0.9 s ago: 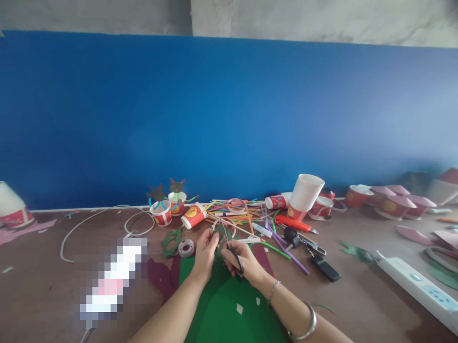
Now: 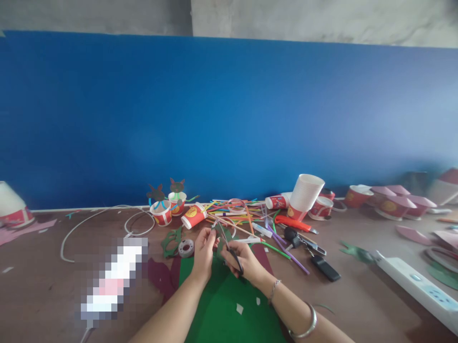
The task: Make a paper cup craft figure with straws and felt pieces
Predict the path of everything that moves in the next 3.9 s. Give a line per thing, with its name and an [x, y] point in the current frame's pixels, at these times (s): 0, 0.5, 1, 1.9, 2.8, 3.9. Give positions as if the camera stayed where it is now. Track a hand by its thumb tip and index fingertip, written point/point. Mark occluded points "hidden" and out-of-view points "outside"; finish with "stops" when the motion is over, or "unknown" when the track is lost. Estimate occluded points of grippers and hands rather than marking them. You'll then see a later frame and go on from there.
left hand: [215, 230]/[215, 238] [221, 232]/[220, 238] [223, 236]/[224, 239] [220, 234]/[219, 238] stops

